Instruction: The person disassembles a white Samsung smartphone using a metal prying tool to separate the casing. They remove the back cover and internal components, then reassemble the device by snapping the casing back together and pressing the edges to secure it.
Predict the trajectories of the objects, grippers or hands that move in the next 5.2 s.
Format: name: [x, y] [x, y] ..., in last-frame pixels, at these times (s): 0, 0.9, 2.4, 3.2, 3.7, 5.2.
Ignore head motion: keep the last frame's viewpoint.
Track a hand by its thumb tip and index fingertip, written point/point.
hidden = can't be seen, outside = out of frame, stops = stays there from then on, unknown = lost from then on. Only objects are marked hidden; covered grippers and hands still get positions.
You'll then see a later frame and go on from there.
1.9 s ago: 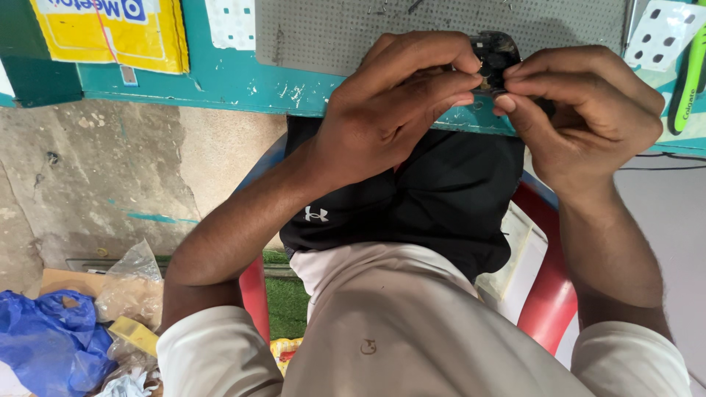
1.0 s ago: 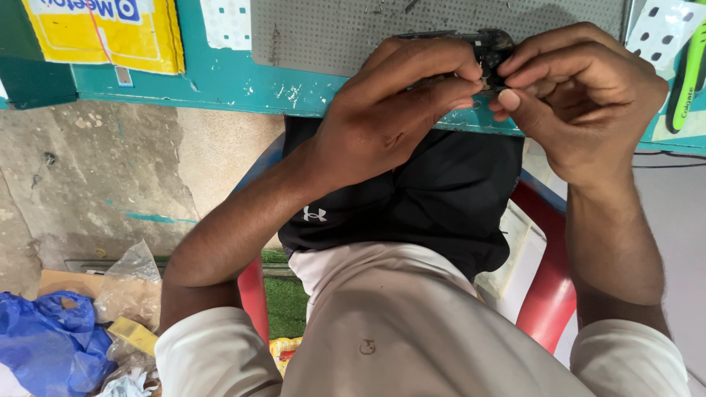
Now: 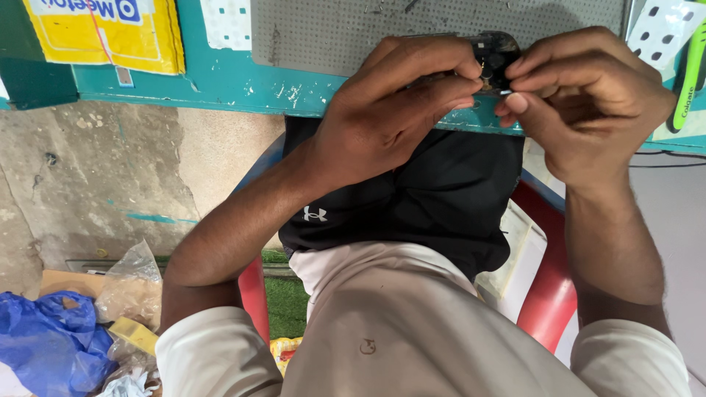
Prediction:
tiny silver side button: [506, 93] [497, 94] [490, 99] hidden hidden hidden
left hand: [468, 111]/[477, 89] [470, 113]/[476, 87] [472, 120]/[482, 95] [468, 116]/[477, 108] [462, 111]/[465, 101] [451, 110]/[467, 91]
right hand: [511, 82]/[522, 74] [511, 94]/[543, 57] [505, 102]/[559, 10] [495, 104]/[545, 20] [488, 100]/[499, 94] [491, 111]/[509, 113]

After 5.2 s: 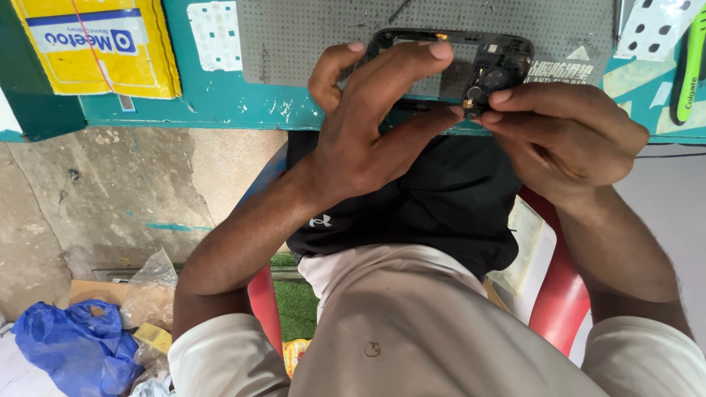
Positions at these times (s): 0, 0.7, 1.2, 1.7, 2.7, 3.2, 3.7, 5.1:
black phone mid-frame housing: [443, 73] [433, 68] [430, 76] [407, 56] [447, 74] [448, 93] [453, 90] [446, 115]
left hand: [439, 112]/[452, 94] [448, 116]/[459, 111] [450, 111]/[453, 116] [435, 92]/[403, 99] [462, 110]/[471, 83] [462, 123]/[447, 92] [464, 125]/[453, 97] [470, 139]/[470, 109]
right hand: [480, 111]/[498, 113] [474, 112]/[495, 104] [470, 123]/[518, 95] [445, 145]/[459, 111] [515, 96]/[546, 89] [519, 96]/[526, 96] [509, 103]/[525, 100] [488, 118]/[501, 104]

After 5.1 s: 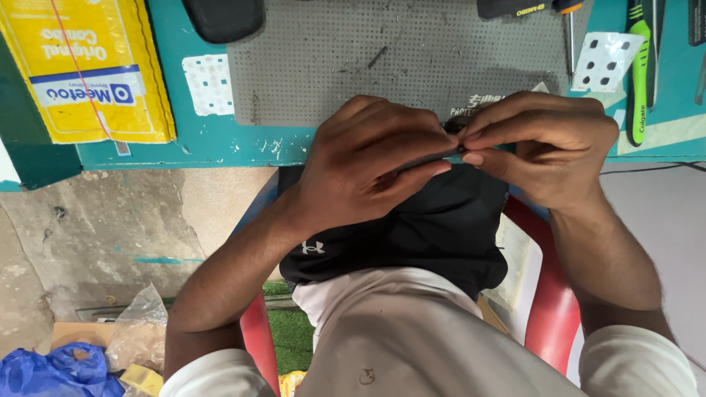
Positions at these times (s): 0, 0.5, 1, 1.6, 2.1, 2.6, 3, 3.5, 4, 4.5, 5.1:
black phone mid-frame housing: [425, 149] [438, 139] [445, 134] [452, 130] [428, 134] [432, 140] [444, 131] [437, 142] [434, 148] [412, 153] [413, 151]
left hand: [447, 171]/[444, 147] [447, 169]/[450, 157] [444, 155]/[450, 144] [439, 155]/[454, 137] [449, 157]/[454, 135] [446, 161]/[447, 130] [449, 163]/[449, 141] [436, 176]/[438, 159] [433, 184]/[437, 165] [429, 187]/[426, 178] [431, 190]/[426, 174]
right hand: [464, 148]/[474, 136] [460, 149]/[474, 131] [454, 148]/[475, 137] [455, 142]/[472, 138] [448, 144]/[474, 130] [452, 137]/[473, 137] [451, 140]/[468, 139] [453, 150]/[462, 149] [452, 164]/[462, 152] [455, 176]/[466, 155] [456, 175]/[464, 150]

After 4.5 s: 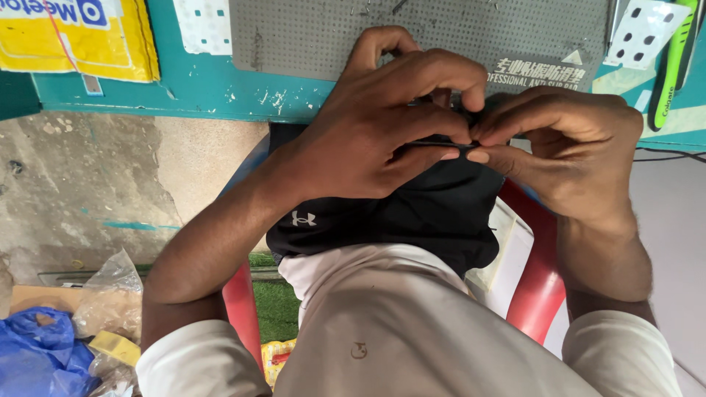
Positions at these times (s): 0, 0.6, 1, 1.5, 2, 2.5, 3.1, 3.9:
black phone mid-frame housing: [436, 124] [438, 121] [438, 121] [436, 126] [433, 124] [433, 122] [434, 118] [457, 108]
left hand: [455, 161]/[455, 150] [457, 165]/[456, 145] [461, 166]/[458, 145] [449, 170]/[450, 151] [453, 171]/[457, 149] [456, 168]/[451, 140] [458, 154]/[459, 128] [443, 144]/[470, 123]
right hand: [477, 153]/[493, 130] [476, 152]/[491, 124] [481, 142]/[493, 124] [473, 150]/[487, 129] [469, 151]/[487, 128] [474, 135]/[494, 130] [472, 128]/[497, 127] [489, 133]/[516, 116]

